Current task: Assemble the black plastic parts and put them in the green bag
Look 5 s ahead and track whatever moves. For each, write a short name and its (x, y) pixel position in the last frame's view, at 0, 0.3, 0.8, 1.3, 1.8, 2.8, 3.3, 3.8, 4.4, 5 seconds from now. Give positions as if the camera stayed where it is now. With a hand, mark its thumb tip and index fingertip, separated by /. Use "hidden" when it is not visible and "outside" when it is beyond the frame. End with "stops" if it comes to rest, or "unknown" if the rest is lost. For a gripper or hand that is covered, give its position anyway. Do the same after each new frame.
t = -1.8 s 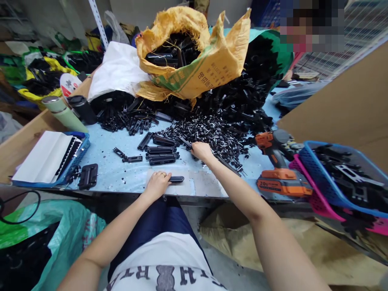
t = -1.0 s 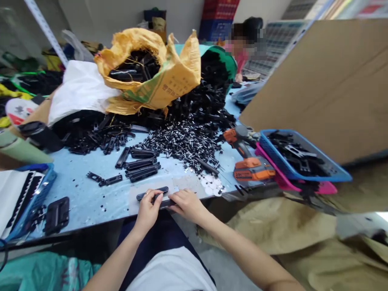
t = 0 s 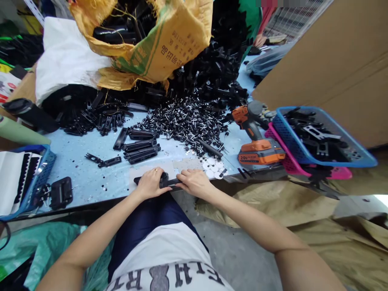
black plastic latch housing: (150, 179) (151, 177) (160, 173) (160, 173) (160, 173) (160, 173) (160, 173) (160, 173) (160, 173) (154, 176)
flat black plastic strip: (172, 183) (172, 180) (180, 177) (183, 176) stops
left hand: (171, 188)/(165, 174) (171, 186)/(164, 175) (170, 137)/(172, 137) (161, 151)/(161, 149) (138, 170)/(140, 168) unknown
right hand: (176, 184)/(181, 179) (176, 182)/(181, 177) (181, 174)/(181, 165) (122, 123)/(117, 112) (194, 130)/(192, 126) (190, 159)/(189, 157) unknown

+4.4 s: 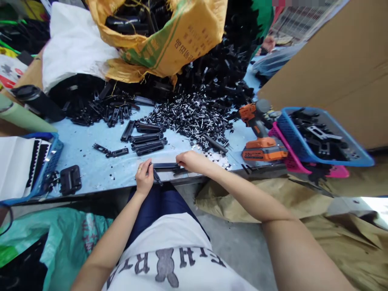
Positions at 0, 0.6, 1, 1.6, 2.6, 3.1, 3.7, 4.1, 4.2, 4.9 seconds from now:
black plastic latch housing: (166, 166) (160, 169) (163, 168) (166, 170) (160, 159) (151, 158) hidden hidden hidden hidden
black plastic latch housing: (128, 131) (128, 131) (128, 131) (128, 131) (128, 131) (111, 124) (173, 146) (184, 163) (181, 162) (163, 162)
small black plastic lever: (118, 152) (118, 152) (118, 152) (118, 152) (118, 152) (117, 152) (155, 156) (146, 162) (150, 162) (157, 159)
left hand: (151, 167)/(152, 160) (157, 179)/(154, 181) (157, 176)/(155, 178) (175, 177)/(171, 163) (163, 163)/(160, 153) (116, 155)/(119, 149) (155, 159)/(155, 155) (147, 165)/(148, 160) (151, 165)/(152, 159) (156, 164)/(157, 152)
right hand: (181, 164)/(178, 166) (152, 174)/(146, 166) (157, 174)/(151, 166) (184, 173)/(185, 164) (144, 128)/(142, 126) (119, 126)/(116, 122) (169, 146)/(169, 137) (185, 169)/(184, 159) (178, 168)/(176, 158) (164, 167)/(160, 152)

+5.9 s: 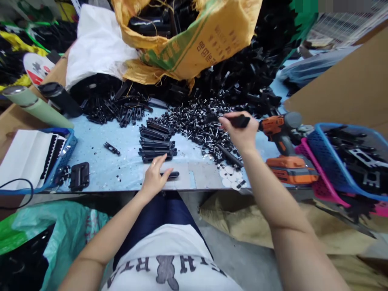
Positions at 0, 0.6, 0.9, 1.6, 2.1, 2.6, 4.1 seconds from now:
black plastic latch housing: (167, 175) (163, 179) (160, 181) (174, 175) (174, 175) (170, 177) (185, 269)
flat black plastic strip: (235, 120) (189, 185) (182, 184) (190, 182) (190, 181) (190, 181) (203, 264)
left hand: (171, 172)/(169, 158) (183, 185)/(179, 172) (181, 191)/(177, 175) (191, 140)/(194, 137) (178, 149)/(179, 144) (156, 172)/(155, 168) (176, 258)/(182, 239)
right hand: (219, 123)/(221, 122) (189, 191)/(193, 185) (185, 188)/(190, 184) (197, 176)/(198, 172) (196, 162)/(194, 160) (184, 173)/(186, 175) (207, 264)/(181, 232)

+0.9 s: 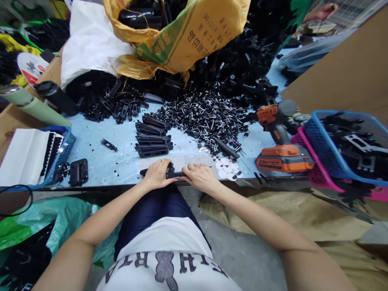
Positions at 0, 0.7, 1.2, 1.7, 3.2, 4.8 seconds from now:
orange cordless drill: (281, 137) (281, 137) (281, 137) (281, 137) (281, 137) (262, 102)
black plastic latch housing: (156, 171) (170, 165) (170, 165) (166, 167) (176, 245) hidden
flat black plastic strip: (178, 174) (187, 172) (187, 171) (187, 171) (194, 241) hidden
left hand: (178, 180)/(173, 165) (187, 130)/(190, 128) (174, 139)/(174, 135) (153, 162)/(151, 159) (166, 235)/(175, 221) unknown
right hand: (181, 177)/(186, 173) (193, 166)/(194, 162) (192, 151)/(190, 150) (179, 162)/(182, 164) (195, 240)/(174, 215) (236, 107)/(238, 103)

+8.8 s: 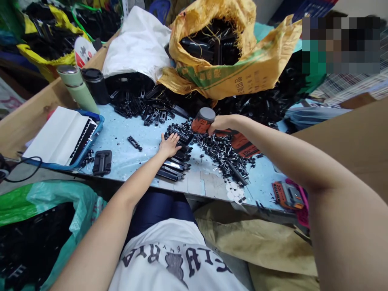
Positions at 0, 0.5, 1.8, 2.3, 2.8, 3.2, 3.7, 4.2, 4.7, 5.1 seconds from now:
orange cordless drill: (221, 129) (219, 133) (222, 169) (239, 183) (296, 179) (293, 186) stops
left hand: (181, 146)/(181, 137) (181, 146)/(181, 137) (180, 181)/(179, 164) (179, 179)/(180, 162) (177, 177)/(175, 164) (161, 170)/(160, 169) (172, 182)/(171, 184) (171, 178)/(172, 181) (169, 178)/(170, 181) (170, 174)/(171, 175)
right hand: (208, 136)/(211, 136) (207, 144)/(209, 144) (207, 173)/(208, 168) (229, 183)/(228, 178) (279, 164)/(287, 164) (193, 143)/(195, 135) (175, 146)/(175, 126) (170, 139)/(175, 126) (161, 144)/(167, 139) (172, 147)/(172, 141)

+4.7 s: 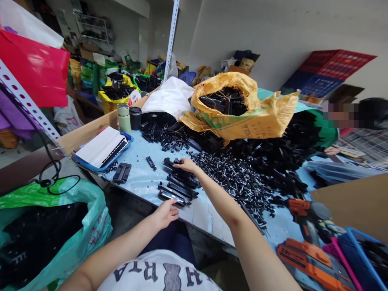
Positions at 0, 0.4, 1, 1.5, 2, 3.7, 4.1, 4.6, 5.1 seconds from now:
green woven bag: (48, 234) (48, 234) (48, 234) (48, 234) (57, 243) hidden (38, 230) (65, 230) (52, 232)
bunch of assembled black plastic latches: (179, 182) (181, 181) (146, 185) (30, 232) (44, 239) hidden hidden hidden hidden
left hand: (176, 200)/(176, 203) (177, 195)/(178, 198) (138, 181)/(144, 181) (37, 216)/(7, 232) (48, 187)/(38, 194) unknown
right hand: (174, 167)/(179, 164) (183, 172)/(184, 167) (148, 179)/(147, 179) (36, 235)/(48, 218) (113, 213)/(113, 205) unknown

